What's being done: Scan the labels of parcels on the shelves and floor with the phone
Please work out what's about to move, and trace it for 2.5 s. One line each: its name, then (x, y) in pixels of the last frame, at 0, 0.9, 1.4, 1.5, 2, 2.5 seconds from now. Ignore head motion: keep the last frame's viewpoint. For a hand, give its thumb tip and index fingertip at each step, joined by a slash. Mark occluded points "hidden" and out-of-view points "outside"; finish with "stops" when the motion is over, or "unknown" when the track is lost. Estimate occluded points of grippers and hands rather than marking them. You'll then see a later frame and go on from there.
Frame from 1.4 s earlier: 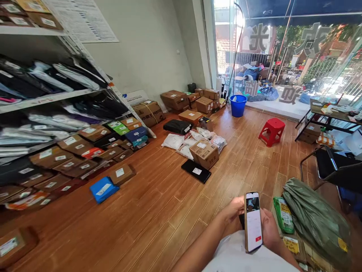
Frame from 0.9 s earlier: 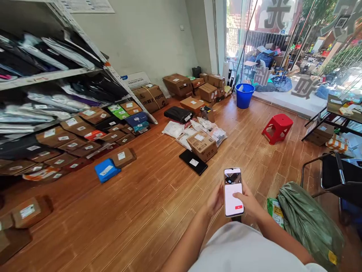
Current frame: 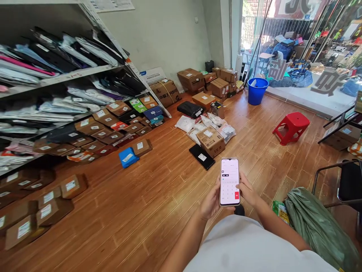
smartphone: (230, 181) (227, 183) (226, 181) (226, 181) (223, 182) (227, 191)
left hand: (222, 181)/(226, 170) (224, 192)/(221, 169) (219, 203)/(218, 169) (219, 202)/(218, 169) (212, 201)/(218, 169) (203, 183)/(215, 175)
right hand: (235, 187)/(232, 173) (229, 192)/(227, 171) (232, 191)/(226, 169) (230, 190)/(226, 170) (220, 198)/(222, 174) (245, 173)/(217, 188)

